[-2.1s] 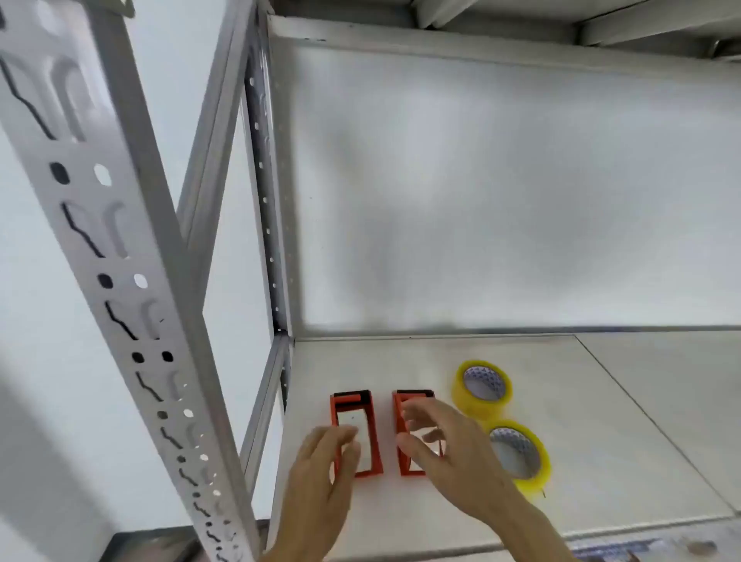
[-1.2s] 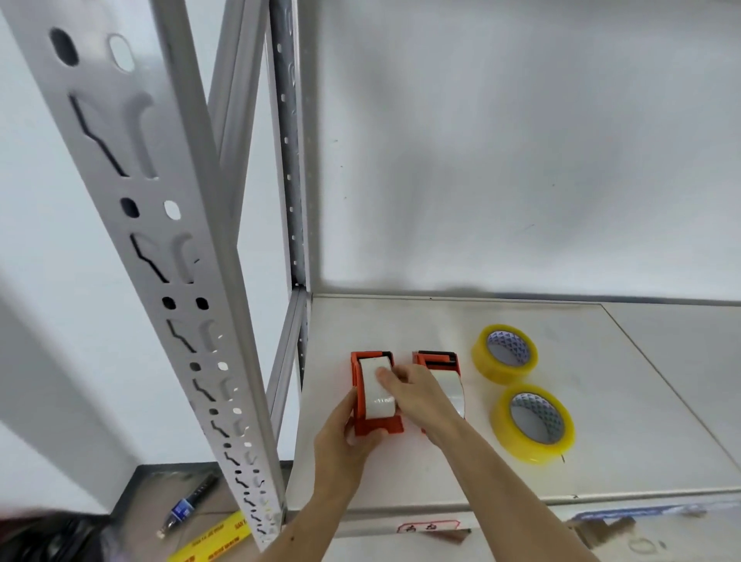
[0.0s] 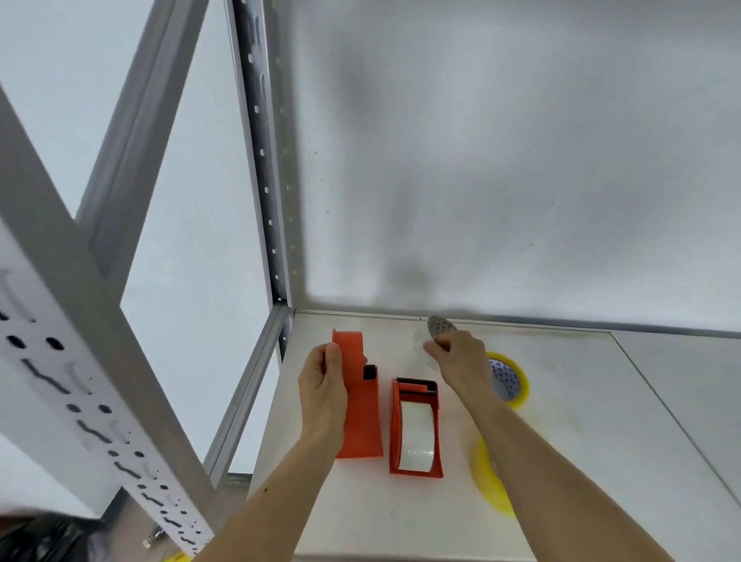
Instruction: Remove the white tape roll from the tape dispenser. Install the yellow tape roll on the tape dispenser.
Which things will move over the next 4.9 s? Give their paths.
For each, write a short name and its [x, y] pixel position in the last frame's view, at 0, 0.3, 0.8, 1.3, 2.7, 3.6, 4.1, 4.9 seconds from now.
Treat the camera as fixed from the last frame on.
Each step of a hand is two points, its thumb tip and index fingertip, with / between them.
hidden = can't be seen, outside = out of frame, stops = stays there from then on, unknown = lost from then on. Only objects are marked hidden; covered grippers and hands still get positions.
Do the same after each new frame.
orange tape dispenser: [360, 403] [362, 395] [362, 398] [348, 404] [334, 427] [338, 433] [344, 436] [342, 428]
yellow tape roll: [504, 380] [504, 380] [494, 383] [391, 345] [327, 383] [333, 399] [331, 411] [331, 418]
left hand: [329, 342]/[349, 359] [334, 338]/[353, 352] [337, 335]/[356, 350] [319, 344]/[336, 362] [310, 366]/[317, 373] [325, 374]/[321, 376] [340, 397]/[312, 384] [350, 418]/[313, 388]
right hand: [427, 342]/[432, 359] [439, 351]/[440, 344] [471, 380]/[477, 387] [399, 318]/[405, 330] [370, 359]/[363, 357] [356, 365]/[365, 380] [356, 391]/[372, 387] [362, 404]/[378, 396]

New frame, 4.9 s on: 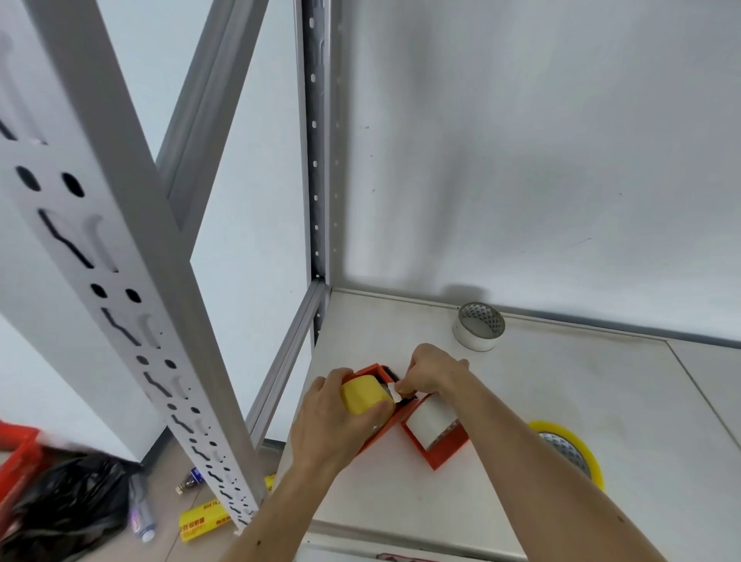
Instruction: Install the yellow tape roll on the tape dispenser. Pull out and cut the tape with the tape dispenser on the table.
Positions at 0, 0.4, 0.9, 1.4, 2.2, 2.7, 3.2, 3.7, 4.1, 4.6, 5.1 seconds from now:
orange tape dispenser: [377, 408] [379, 409] [379, 412] [380, 402] [393, 333] [386, 295] [382, 308] [377, 308] [370, 313] [391, 318] [408, 316]
yellow tape roll: [365, 396] [366, 397] [365, 403] [365, 401] [360, 359] [375, 335] [415, 328] [413, 319] [412, 322] [433, 322] [452, 324]
left hand: [387, 399]/[350, 365] [391, 399]/[345, 361] [383, 401]/[348, 372] [395, 417]/[364, 396] [365, 330]/[353, 331] [342, 320]/[360, 315] [402, 384]/[363, 344] [390, 420]/[368, 359] [387, 419]/[355, 355] [390, 425]/[354, 367] [389, 416]/[372, 323]
right hand: [396, 386]/[413, 380] [403, 392]/[421, 372] [409, 382]/[419, 367] [410, 327]/[425, 335] [412, 337]/[401, 320] [376, 329]/[385, 299] [399, 312]/[371, 286] [394, 324]/[364, 294] [360, 323]/[375, 291] [384, 325]/[393, 302] [401, 328]/[412, 302]

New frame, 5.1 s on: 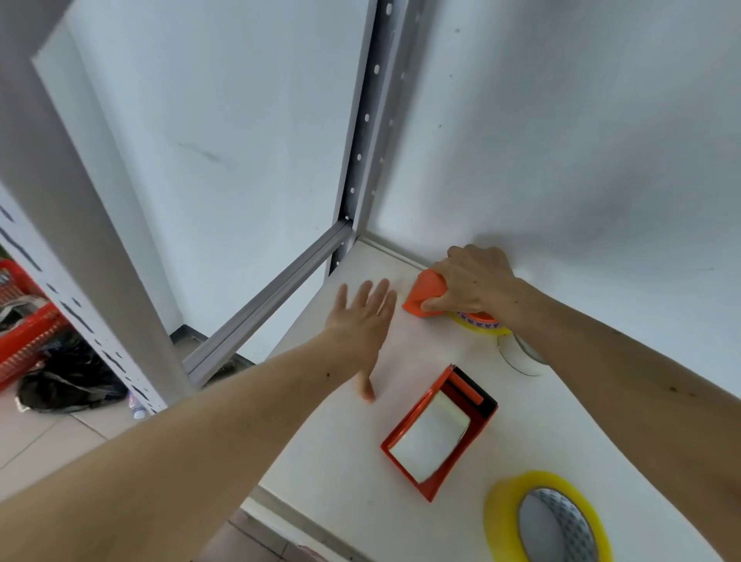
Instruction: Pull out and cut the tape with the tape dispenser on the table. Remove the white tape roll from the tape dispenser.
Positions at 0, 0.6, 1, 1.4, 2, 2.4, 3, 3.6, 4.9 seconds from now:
orange tape dispenser: [432, 293] [433, 294] [433, 296] [450, 303] [469, 313] [479, 318] [509, 310] stops
orange tape dispenser: [440, 431] [440, 431] [440, 431] [440, 431] [440, 431] [440, 431] [440, 431] [414, 420] [402, 423]
white tape roll: [431, 437] [431, 437] [431, 437] [431, 437] [431, 437] [431, 437] [431, 437] [428, 445] [509, 396]
yellow tape roll: [482, 320] [482, 321] [485, 321] [501, 326] [525, 338] [534, 345] [546, 334] stops
left hand: [370, 397]/[387, 288] [391, 386]/[393, 280] [389, 386]/[377, 278] [390, 386]/[408, 296] [388, 387]/[405, 297] [389, 387]/[404, 298] [441, 365]/[434, 399] [396, 390]/[407, 411] [408, 366]/[411, 383]
right hand: [417, 303]/[442, 279] [425, 303]/[441, 282] [426, 303]/[437, 285] [441, 310]/[456, 289] [463, 322]/[470, 295] [474, 329]/[478, 300] [491, 353]/[492, 365] [436, 426]/[428, 469] [489, 403]/[488, 426]

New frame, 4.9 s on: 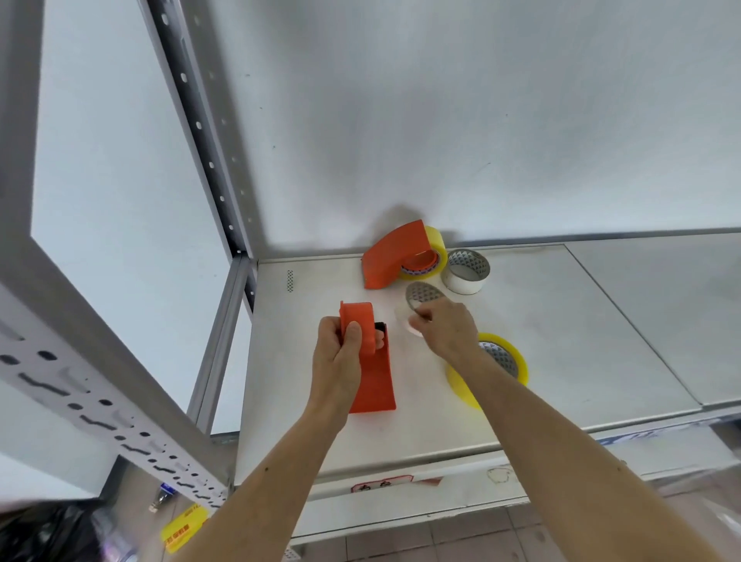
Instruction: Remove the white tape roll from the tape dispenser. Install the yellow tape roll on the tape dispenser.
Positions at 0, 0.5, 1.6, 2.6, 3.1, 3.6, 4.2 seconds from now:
orange tape dispenser: [369, 362] [371, 361] [329, 390] [346, 369] [347, 356] [350, 360] [354, 351]
yellow tape roll: [491, 369] [485, 370] [328, 338] [330, 321] [339, 363] [339, 366] [342, 357]
left hand: [351, 322]/[359, 330] [349, 313]/[361, 328] [307, 305]/[332, 325] [320, 294]/[339, 304] [330, 372]/[336, 355] [329, 340]/[333, 347] [336, 330]/[335, 344]
right hand: [414, 316]/[422, 330] [448, 358]/[472, 367] [331, 314]/[356, 307] [366, 298]/[356, 305] [370, 306]/[355, 311] [354, 315]/[360, 326] [375, 304]/[383, 312]

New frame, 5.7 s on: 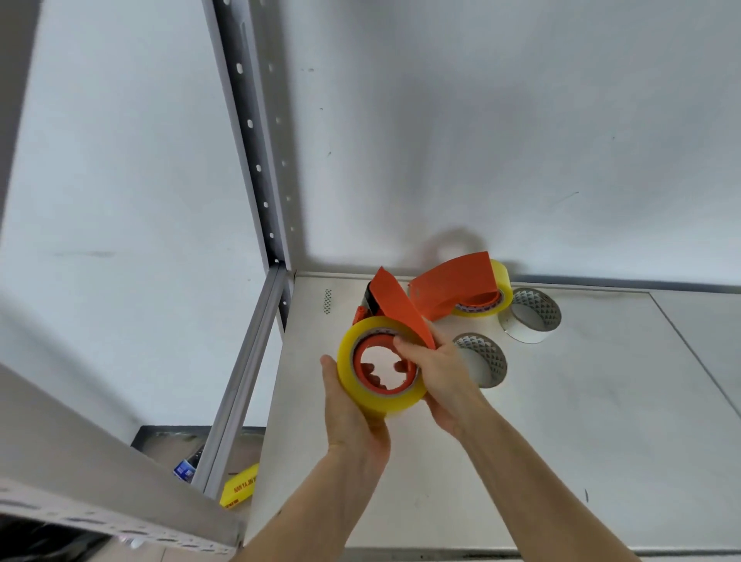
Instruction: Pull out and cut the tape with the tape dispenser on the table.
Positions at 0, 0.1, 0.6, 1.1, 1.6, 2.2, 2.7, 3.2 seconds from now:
orange tape dispenser: [394, 319] [390, 308] [356, 337] [352, 339] [351, 341] [383, 343] [419, 345] [419, 342]
yellow tape roll: [382, 365] [392, 357] [403, 346] [407, 348] [409, 347] [442, 350] [479, 350] [488, 318]
left hand: [328, 353]/[370, 358] [337, 356]/[379, 367] [413, 450]/[380, 377] [413, 453]/[380, 374] [411, 462]/[355, 373] stops
right hand: [389, 341]/[391, 316] [395, 334]/[389, 300] [371, 334]/[337, 319] [348, 347]/[342, 317] [350, 353]/[354, 330] [385, 357]/[386, 333] [422, 357]/[415, 332] [414, 356]/[401, 323]

